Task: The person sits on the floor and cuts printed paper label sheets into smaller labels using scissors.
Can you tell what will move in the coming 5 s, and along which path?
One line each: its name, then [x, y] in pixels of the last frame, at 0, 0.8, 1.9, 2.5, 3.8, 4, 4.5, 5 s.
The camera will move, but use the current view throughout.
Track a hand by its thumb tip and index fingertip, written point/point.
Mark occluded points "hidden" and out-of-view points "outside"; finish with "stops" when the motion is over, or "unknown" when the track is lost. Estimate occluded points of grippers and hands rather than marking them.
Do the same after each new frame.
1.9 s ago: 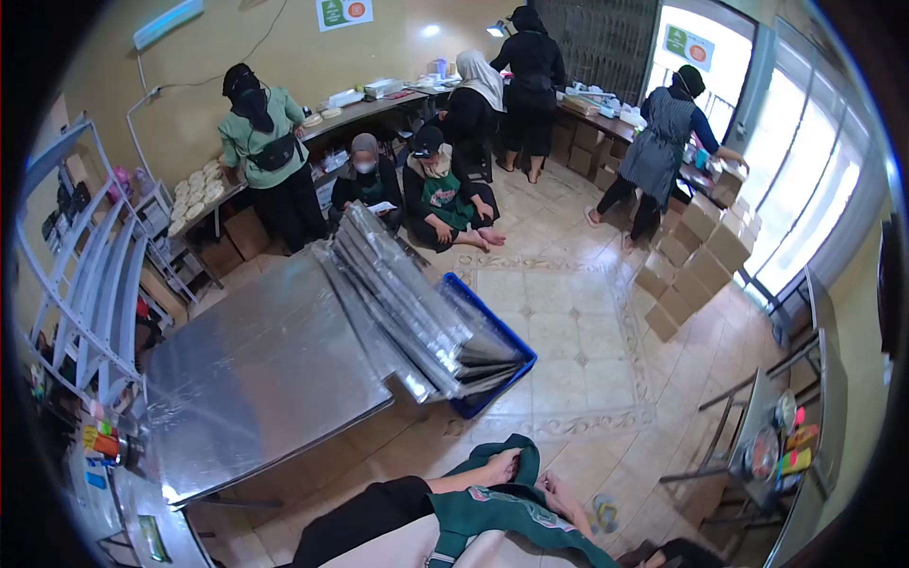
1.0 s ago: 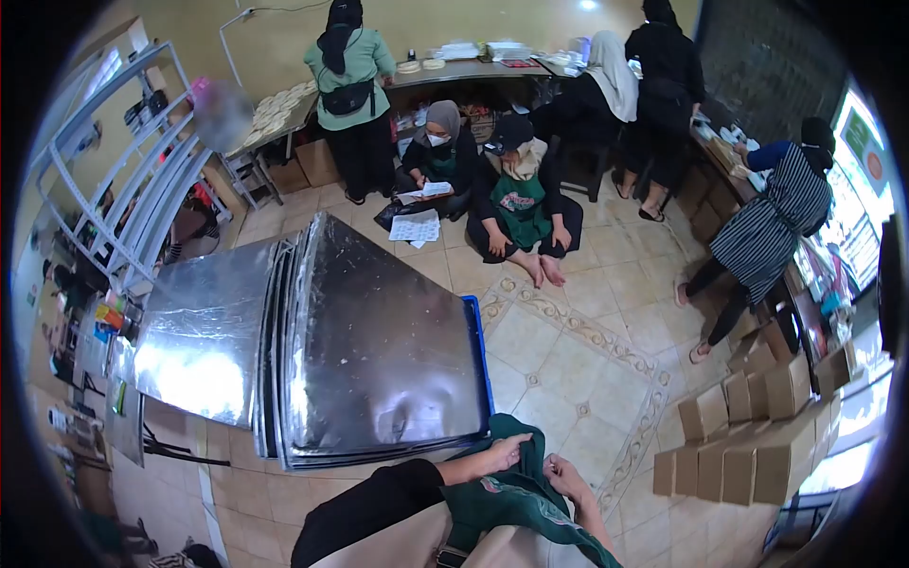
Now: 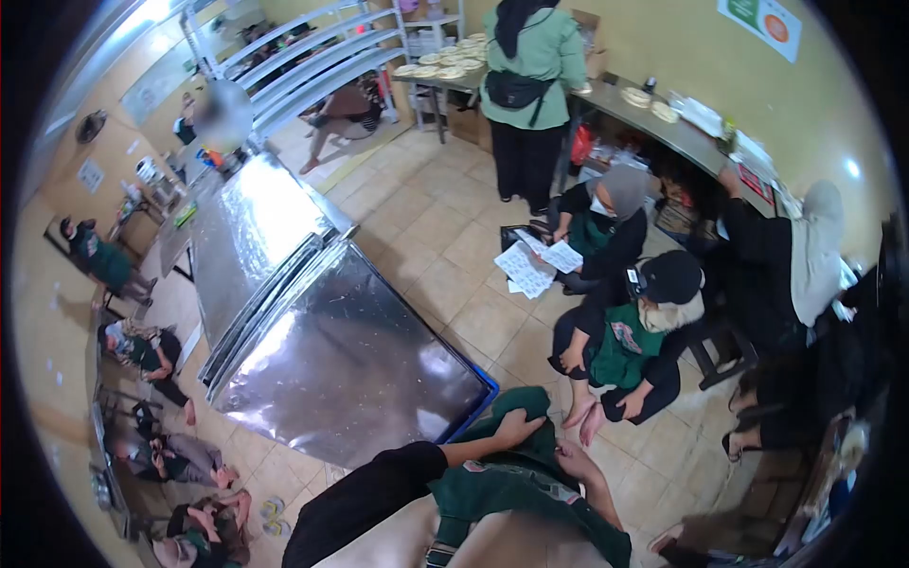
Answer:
black-handled scissors: hidden hidden hidden [407, 161] [428, 174] [431, 183] [437, 202] [454, 204]
left hand: [543, 419]/[521, 422] [482, 246]/[476, 265] [391, 177]/[390, 185] [363, 162]/[364, 166] [406, 140]/[406, 150] [403, 140]/[402, 151] [422, 194]/[418, 198] [435, 258]/[439, 261]
right hand: [551, 456]/[544, 450] [499, 253]/[492, 255] [425, 160]/[431, 163] [399, 163]/[403, 166] [421, 175]/[417, 176] [414, 181]/[409, 181] [433, 201]/[430, 206] [475, 198]/[479, 199]

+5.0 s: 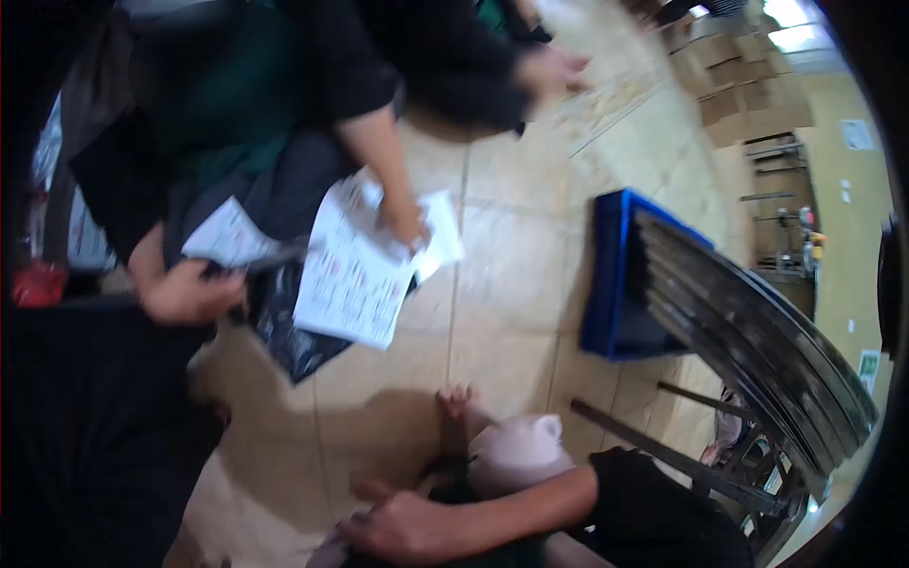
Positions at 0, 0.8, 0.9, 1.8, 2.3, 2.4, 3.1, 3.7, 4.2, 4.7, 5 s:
black-handled scissors: [409, 548] [338, 486] hidden hidden hidden hidden hidden [525, 304] [374, 319] hidden hidden
left hand: [449, 453]/[438, 441] [306, 430]/[302, 419] [320, 450]/[317, 437] outside [445, 510]/[444, 501] [457, 508]/[457, 500] [389, 490]/[392, 481] [422, 545]/[413, 541] outside outside outside
right hand: [371, 544]/[353, 529] [372, 491]/[364, 477] [362, 493]/[352, 475] [516, 292]/[511, 285] [513, 310]/[523, 286] [501, 315]/[506, 291] [501, 335]/[495, 315] [527, 311]/[532, 291] [392, 339]/[394, 309] [374, 341]/[374, 335] [363, 349]/[368, 334]

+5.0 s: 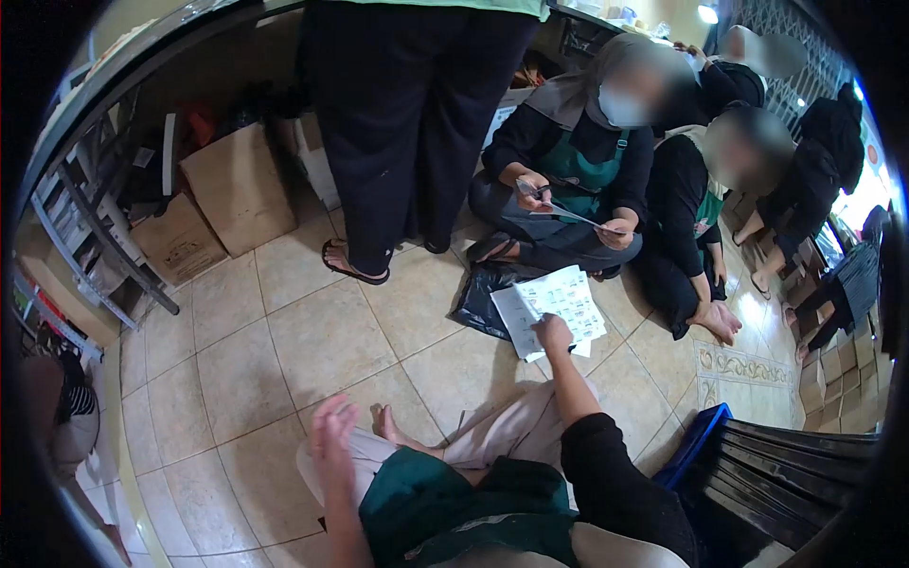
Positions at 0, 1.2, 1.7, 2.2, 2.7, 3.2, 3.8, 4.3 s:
black-handled scissors: hidden [469, 424] [529, 357] [549, 342] [461, 432] [438, 430] stops
printed pizza label sheet: [560, 302] [374, 364] [405, 367] [420, 357] [380, 333] [390, 341] stops
left hand: [327, 418]/[333, 403] [363, 398]/[359, 385] [318, 437]/[342, 397] [359, 387]/[357, 378] [328, 379]/[325, 372] stops
right hand: [532, 326]/[541, 324] [476, 387]/[464, 402] [483, 363]/[479, 358] [518, 338]/[514, 335] [470, 441]/[463, 421] [443, 466]/[423, 430] stops

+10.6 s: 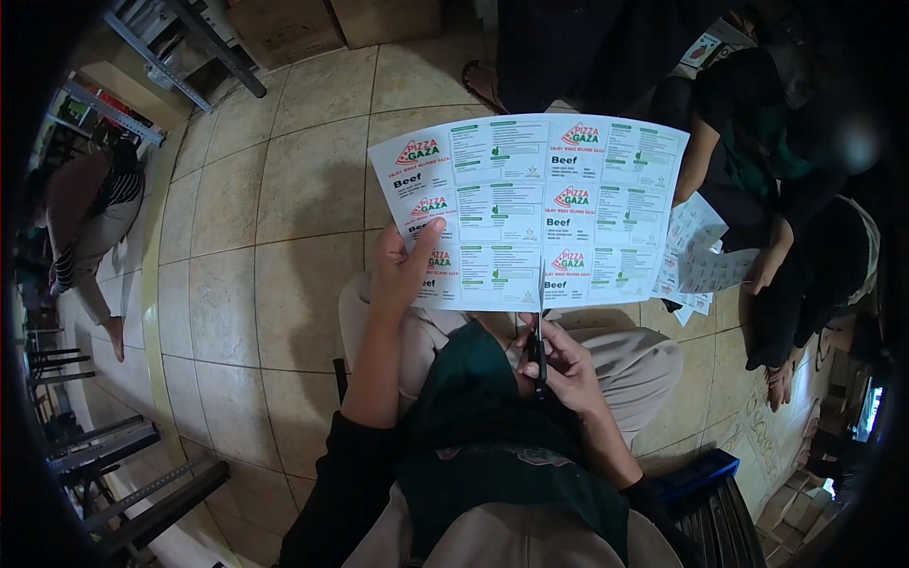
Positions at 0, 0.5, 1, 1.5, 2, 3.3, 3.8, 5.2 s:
black-handled scissors: [540, 334] [540, 333] [542, 336] [547, 335] [545, 313] [544, 334] [545, 329] [558, 311]
printed pizza label sheet: [537, 212] [539, 213] [543, 217] [549, 223] [549, 228] [547, 230] [543, 228] [557, 248]
left hand: [436, 224]/[435, 217] [439, 226]/[439, 217] [444, 230]/[444, 219] [451, 235]/[453, 228] [454, 238]/[455, 234] [454, 239]/[455, 229] [455, 239]/[456, 231] [469, 258]/[469, 236]
right hand: [523, 371]/[526, 317] [523, 362]/[528, 313] [527, 351]/[533, 302] [529, 346]/[535, 297] [537, 341]/[541, 294] [535, 333]/[537, 286] [538, 332]/[538, 288] [546, 314]/[554, 271]

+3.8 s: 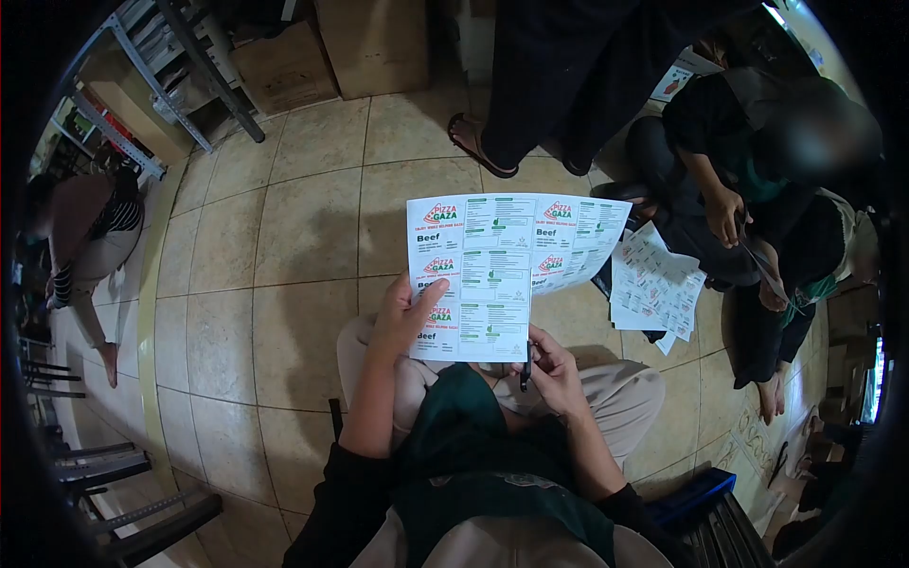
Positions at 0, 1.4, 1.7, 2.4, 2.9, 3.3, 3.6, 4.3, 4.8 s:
black-handled scissors: [527, 364] [538, 346] [554, 344] [561, 379] [555, 382] [553, 381] [552, 377] stops
printed pizza label sheet: [521, 273] [534, 290] [538, 293] [520, 364] [516, 361] [514, 361] [518, 367] [522, 359] [516, 368]
left hand: [443, 285]/[444, 277] [455, 301]/[455, 282] [448, 258]/[426, 198] [539, 327]/[568, 306] [537, 328]/[570, 297] [533, 327]/[567, 295] [535, 342]/[571, 310] [534, 342]/[568, 312] [537, 350]/[573, 322]
right hand: [521, 367]/[519, 326] [527, 349]/[533, 310] [542, 373]/[541, 325] [559, 435]/[542, 377] [552, 429]/[541, 374] [549, 423]/[540, 372] [547, 424]/[537, 373] [542, 415]/[536, 365] [540, 412]/[535, 362]

